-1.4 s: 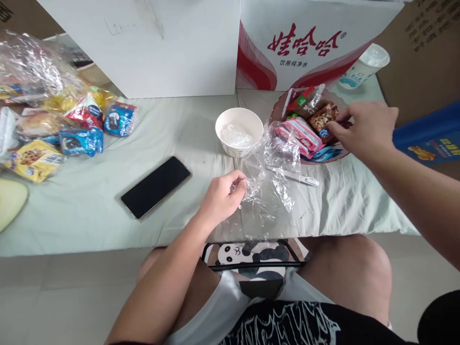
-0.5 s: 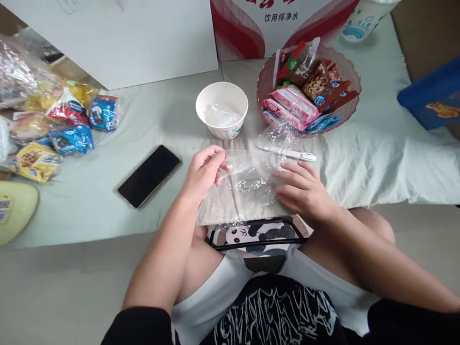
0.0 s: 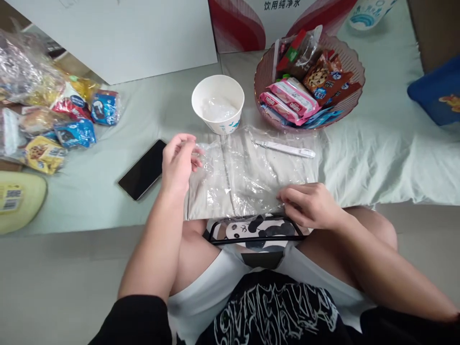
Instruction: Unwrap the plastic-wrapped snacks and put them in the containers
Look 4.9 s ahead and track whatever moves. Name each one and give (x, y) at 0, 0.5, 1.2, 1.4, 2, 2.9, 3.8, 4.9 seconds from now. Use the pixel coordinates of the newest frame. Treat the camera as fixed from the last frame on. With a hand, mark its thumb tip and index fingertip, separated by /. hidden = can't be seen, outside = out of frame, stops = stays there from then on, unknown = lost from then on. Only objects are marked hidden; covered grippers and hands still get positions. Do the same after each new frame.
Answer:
clear plastic wrap: (250, 175) (248, 183) (288, 180) (298, 178) (283, 173) (270, 173) (268, 166) (256, 195)
left hand: (195, 142)/(192, 143) (243, 211)/(251, 203) (243, 256)/(245, 221) (217, 198)/(202, 164) (226, 181)/(221, 141) (226, 147)/(220, 146) (203, 134)/(204, 144) (215, 144)/(212, 150)
right hand: (289, 204)/(283, 206) (281, 201)/(277, 198) (299, 160)/(307, 162) (309, 155)/(315, 159) (311, 152)/(315, 155) (308, 153)/(313, 155) (320, 169)/(321, 172) (322, 213)/(298, 207)

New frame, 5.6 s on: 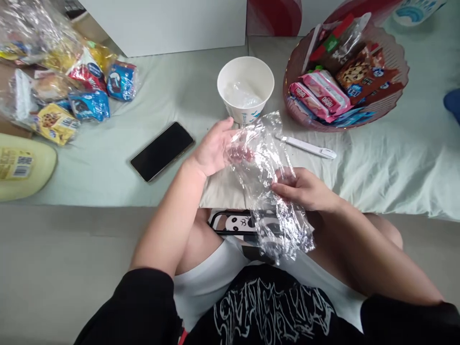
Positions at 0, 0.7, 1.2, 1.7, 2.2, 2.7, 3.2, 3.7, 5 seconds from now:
clear plastic wrap: (267, 184) (280, 150) (292, 187) (272, 168) (278, 153) (285, 163) (293, 143) (269, 163) (291, 161)
left hand: (241, 112)/(251, 134) (263, 151)/(264, 147) (255, 157)/(258, 160) (262, 153)/(253, 129) (270, 151)/(263, 150) (255, 144)/(256, 154) (253, 140)/(243, 136) (278, 164)/(276, 166) (270, 150)/(263, 148)
right hand: (267, 189)/(280, 194) (291, 159)/(287, 145) (312, 161)/(300, 168) (288, 163)/(301, 136) (290, 157)/(290, 166) (319, 150)/(306, 163) (304, 152)/(312, 154) (281, 172)/(282, 159) (287, 164)/(298, 169)

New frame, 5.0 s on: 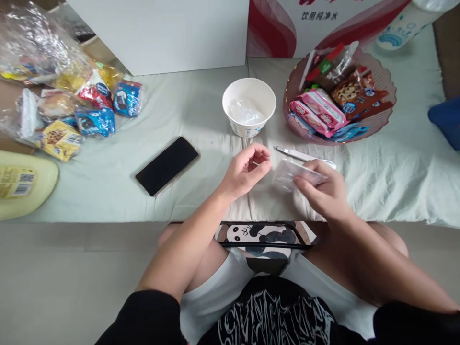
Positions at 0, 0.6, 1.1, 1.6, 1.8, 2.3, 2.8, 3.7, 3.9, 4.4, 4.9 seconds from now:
clear plastic wrap: (296, 173) hidden hidden hidden hidden (252, 112) stops
blue and red snack packets: (127, 99) (127, 99) (127, 99) (130, 99) (151, 97) (267, 160) (274, 151) (262, 159) (262, 159) (250, 148) (268, 172)
clear plastic wrap: hidden hidden hidden hidden hidden (269, 164) (274, 158) (266, 163) (264, 160) (247, 148) (265, 169)
left hand: (276, 164)/(268, 162) (252, 151)/(248, 163) (248, 165)/(239, 173) (248, 165)/(239, 173) (245, 165)/(237, 173) (279, 169)/(276, 166) (279, 179)/(271, 157) (265, 163)/(259, 137) (272, 172)/(265, 139) (257, 165)/(236, 123) (273, 184)/(262, 156)
right hand: (292, 177)/(303, 181) (249, 126)/(250, 127) (153, 106)/(152, 97) (128, 104)/(131, 88) (168, 112)/(132, 81) (275, 201)/(265, 190) (315, 166)/(310, 160) (324, 166)/(319, 165) (313, 169)/(305, 165) (315, 166)/(306, 164) (317, 164)/(309, 159)

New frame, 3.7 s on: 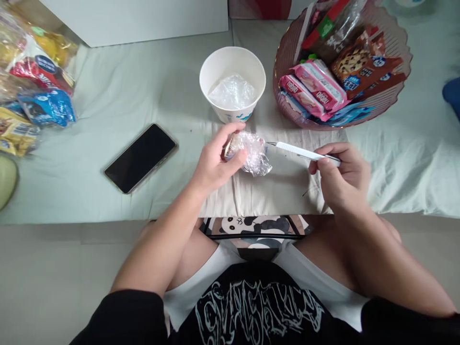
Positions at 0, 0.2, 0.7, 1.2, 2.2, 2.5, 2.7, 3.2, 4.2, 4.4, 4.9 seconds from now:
blue and red snack packets: (246, 150) (247, 150) (229, 138) (253, 165) (255, 159) (252, 161) (252, 161) (254, 161) (263, 172) (272, 169) (386, 121)
clear plastic wrap: (252, 155) (250, 151) (228, 138) (250, 162) (271, 162) (257, 169) (242, 177) (257, 189) (251, 173) (255, 179) (271, 181)
white utility knife: (303, 152) (294, 156) (291, 152) (291, 147) (298, 150) stops
left hand: (249, 156)/(243, 123) (258, 165)/(250, 126) (237, 159)/(212, 106) (259, 179)/(246, 146) (228, 159)/(232, 161) (228, 180)/(230, 187) (234, 207)/(235, 210) (231, 175)/(236, 160) (248, 159)/(237, 168) (241, 150)/(233, 161) (241, 150)/(235, 158)
right hand: (317, 157)/(312, 156) (305, 161)/(296, 156) (307, 157)/(298, 154) (309, 154)/(301, 148) (290, 173)/(290, 157) (298, 182)/(293, 184) (301, 203)/(280, 201) (287, 179)/(281, 161) (259, 182)/(251, 160) (269, 174)/(260, 159) (363, 128)/(379, 100)

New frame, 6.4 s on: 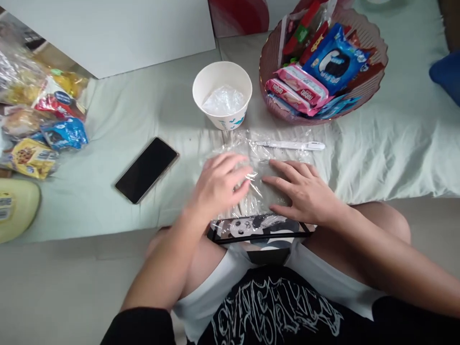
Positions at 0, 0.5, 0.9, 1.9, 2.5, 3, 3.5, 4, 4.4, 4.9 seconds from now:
clear plastic wrap: (259, 177) (256, 175) (266, 175) (284, 173) (281, 166) (275, 167) (272, 168) (273, 182) (275, 195) (260, 157)
left hand: (242, 177)/(247, 175) (264, 210)/(263, 191) (257, 218)/(261, 223) (238, 172)/(231, 172) (229, 161)/(224, 145) (223, 152)/(224, 152) (224, 152)/(225, 134) (232, 157)/(240, 139) (236, 164)/(229, 130) (251, 160)/(255, 154)
right hand: (271, 204)/(263, 181) (273, 204)/(265, 182) (306, 167)/(297, 150) (334, 169)/(330, 151) (329, 154)/(328, 153) (318, 167)/(331, 145) (314, 174)/(323, 144) (310, 187)/(310, 157) (271, 179)/(275, 181) (270, 159)/(275, 153)

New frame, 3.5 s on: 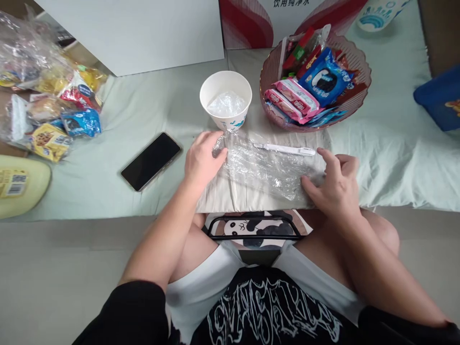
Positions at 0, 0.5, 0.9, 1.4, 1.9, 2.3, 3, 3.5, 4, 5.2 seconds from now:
clear plastic wrap: (266, 168) (266, 181) (266, 192) (255, 156) (254, 168) (257, 175) (257, 162) (250, 157) (250, 164) (260, 191)
left hand: (223, 150)/(225, 134) (229, 155)/(238, 139) (232, 160)/(228, 129) (246, 158)/(251, 154) (237, 149)/(238, 152) (228, 153)/(237, 154) (246, 162)/(247, 147) (244, 153)/(240, 153) (245, 156)/(243, 155) (240, 172)/(245, 149)
right hand: (304, 176)/(314, 150) (298, 187)/(300, 160) (263, 178)/(267, 180) (262, 158)/(268, 153) (272, 157)/(265, 156) (278, 151)/(280, 158) (274, 152)/(285, 129) (262, 167)/(276, 166) (259, 167)/(263, 166) (290, 152)/(278, 158)

